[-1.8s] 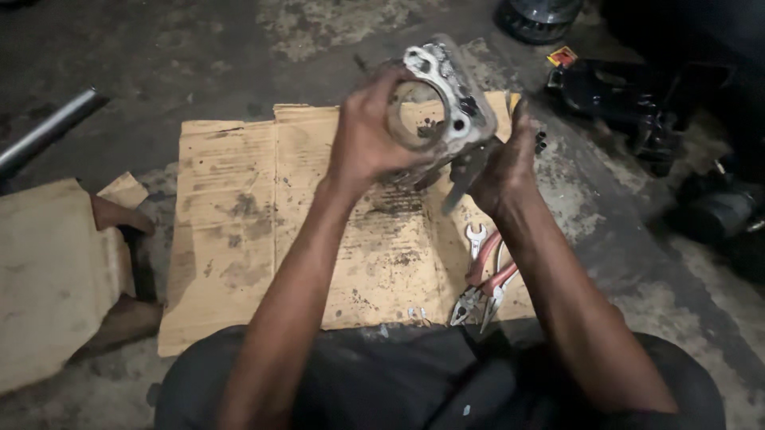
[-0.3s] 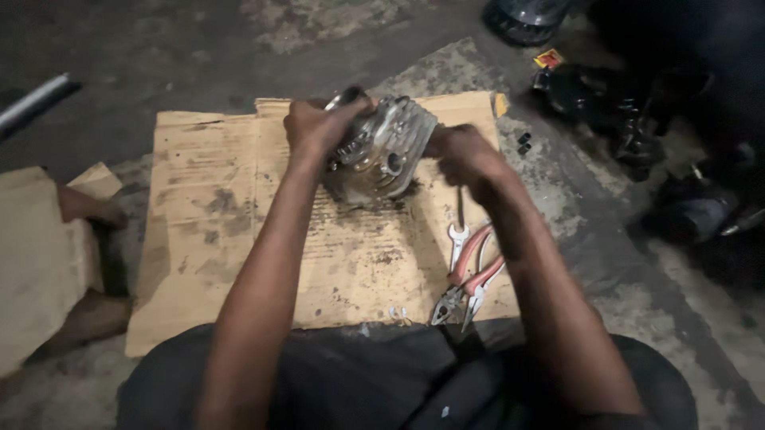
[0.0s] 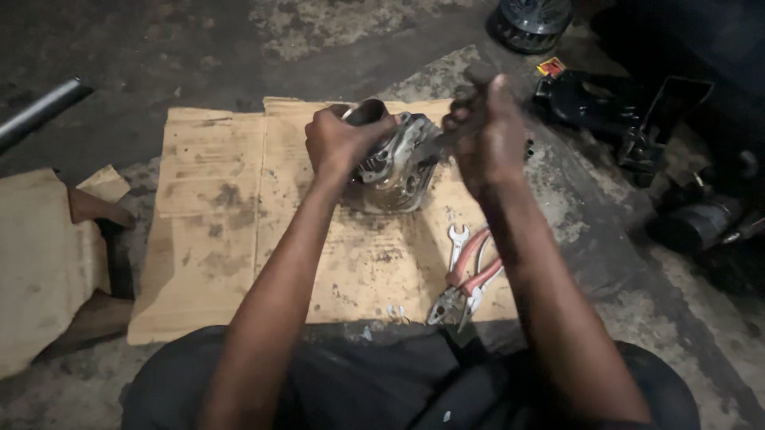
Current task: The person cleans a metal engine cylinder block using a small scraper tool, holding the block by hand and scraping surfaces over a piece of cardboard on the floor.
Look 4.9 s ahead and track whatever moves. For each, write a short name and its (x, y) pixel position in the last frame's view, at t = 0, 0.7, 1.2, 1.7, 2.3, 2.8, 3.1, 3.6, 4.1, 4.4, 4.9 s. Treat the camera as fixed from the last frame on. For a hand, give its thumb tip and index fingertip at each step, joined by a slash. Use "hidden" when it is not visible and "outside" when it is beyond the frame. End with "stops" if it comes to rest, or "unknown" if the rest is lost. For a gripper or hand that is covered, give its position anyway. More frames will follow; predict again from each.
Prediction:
finned metal engine cylinder block: (388, 161) (399, 170) (360, 164) (358, 163) (357, 157) (348, 178) (345, 161) (317, 153) (326, 150) (325, 146) (341, 156)
flat metal scraper blade: (452, 134) hidden hidden (449, 176) (446, 139) (456, 128) (442, 137) (437, 141) (445, 132) (443, 128) (438, 122)
left hand: (393, 123)/(356, 120) (410, 161)/(378, 118) (347, 176)/(365, 109) (378, 159)/(320, 120) (354, 130)/(328, 121) (342, 145)/(331, 134) (342, 129)/(320, 118) (282, 82)/(278, 96) (336, 148)/(275, 116) (333, 159)/(291, 119) (337, 190)/(325, 130)
right hand: (495, 79)/(459, 82) (438, 154)/(436, 168) (377, 214)/(380, 229) (446, 134)/(437, 147) (458, 128)/(464, 122) (472, 95)/(472, 104) (453, 98)/(461, 98) (454, 101)/(464, 101) (450, 103)/(464, 95) (449, 104)/(464, 90) (459, 88)/(471, 83)

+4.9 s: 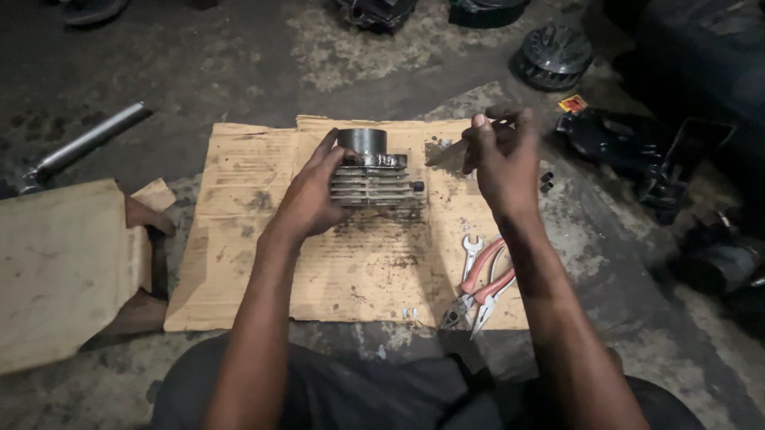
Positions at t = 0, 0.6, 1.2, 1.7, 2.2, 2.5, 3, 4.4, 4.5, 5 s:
finned metal engine cylinder block: (368, 176) (363, 165) (367, 163) (373, 164) (374, 164) (377, 165) (378, 164) (385, 168) stops
flat metal scraper blade: (459, 148) (422, 153) (424, 165) (419, 165) (419, 161) (419, 159) hidden (413, 156) hidden hidden
left hand: (363, 206)/(355, 152) (374, 205)/(328, 143) (381, 201)/(332, 139) (382, 202)/(339, 137) (378, 199)/(341, 144) (387, 196)/(342, 138) (387, 197)/(343, 133) (382, 201)/(363, 118) (370, 196)/(367, 116) (370, 198)/(377, 118)
right hand: (480, 118)/(491, 113) (438, 134)/(453, 137) (433, 169)/(425, 158) (429, 168)/(417, 159) (429, 173)/(411, 160) (423, 165)/(420, 153) (439, 168)/(424, 158) (429, 163)/(419, 152) (416, 169)/(408, 158) (419, 168)/(409, 160)

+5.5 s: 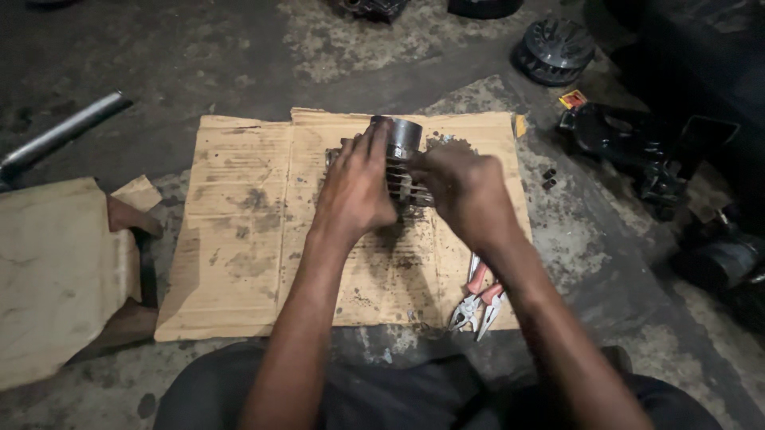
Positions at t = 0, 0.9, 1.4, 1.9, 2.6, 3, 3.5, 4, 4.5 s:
flat metal scraper blade: hidden (443, 165) (443, 159) (439, 162) (431, 165) (433, 164) (465, 154) (459, 161) (454, 168)
left hand: (376, 197)/(378, 116) (397, 200)/(369, 111) (398, 204)/(361, 113) (403, 197)/(366, 117) (394, 200)/(360, 118) (399, 193)/(364, 117) (402, 197)/(367, 119) (392, 195)/(371, 117) (398, 196)/(366, 123)
right hand: (421, 176)/(416, 164) (456, 167)/(445, 157) (457, 162)/(444, 148) (455, 161)/(443, 150) (447, 185)/(433, 167) (448, 175)/(434, 162) (479, 155)/(474, 146) (442, 174)/(430, 168) (467, 171)/(459, 163)

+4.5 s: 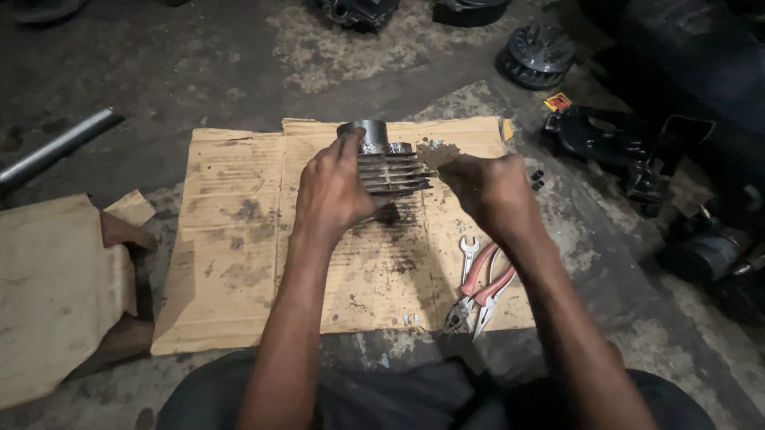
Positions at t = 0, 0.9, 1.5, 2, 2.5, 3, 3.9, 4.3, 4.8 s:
flat metal scraper blade: (439, 172) (431, 170) (436, 170) (424, 176) (437, 179) (432, 177) (430, 178) (432, 193) (434, 209)
left hand: (386, 202)/(351, 132) (386, 200)/(363, 136) (384, 199)/(362, 137) (386, 204)/(363, 136) (381, 199)/(356, 134) (382, 199)/(358, 136) (387, 197)/(357, 132) (380, 209)/(364, 134) (345, 216)/(360, 155)
right hand: (451, 175)/(444, 167) (445, 167)/(437, 159) (447, 170)/(441, 164) (437, 177)/(428, 173) (463, 177)/(457, 164) (448, 173)/(443, 168) (439, 176)/(435, 168) (470, 173)/(463, 165) (446, 208)/(437, 199)

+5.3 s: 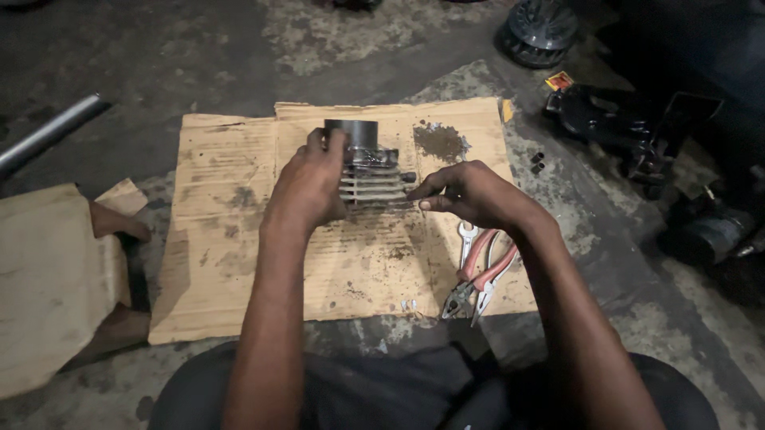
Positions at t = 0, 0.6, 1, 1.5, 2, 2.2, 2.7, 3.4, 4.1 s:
flat metal scraper blade: (411, 199) (414, 199) (418, 201) (415, 204) (412, 207) (411, 208) (448, 199) (419, 190) (413, 185)
right hand: (424, 211)/(415, 199) (424, 210)/(420, 200) (427, 211)/(422, 201) (412, 212)/(420, 200) (394, 214)/(410, 207) (421, 212)/(435, 206) (460, 203)/(470, 198) (435, 194)/(438, 188) (419, 190)/(433, 188)

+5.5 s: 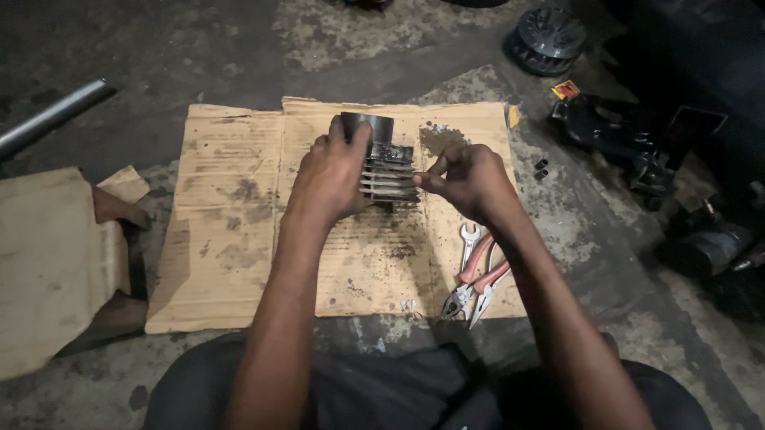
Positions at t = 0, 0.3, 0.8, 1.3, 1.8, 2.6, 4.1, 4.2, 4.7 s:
flat metal scraper blade: (412, 177) (412, 175) (414, 172) (441, 169) (418, 169) (436, 180) (419, 182) (432, 183) (415, 196)
left hand: (356, 201)/(362, 123) (358, 197)/(361, 123) (354, 194)/(365, 121) (346, 190)/(364, 120) (344, 187)/(363, 118) (360, 190)/(365, 114) (353, 194)/(362, 119) (358, 197)/(363, 117) (345, 189)/(363, 119)
right hand: (418, 181)/(440, 177) (421, 183)/(438, 181) (419, 175)/(442, 180) (450, 169)/(471, 183) (427, 172)/(448, 179) (443, 179)/(463, 186) (428, 182)/(441, 188) (443, 179)/(453, 187) (421, 205)/(431, 198)

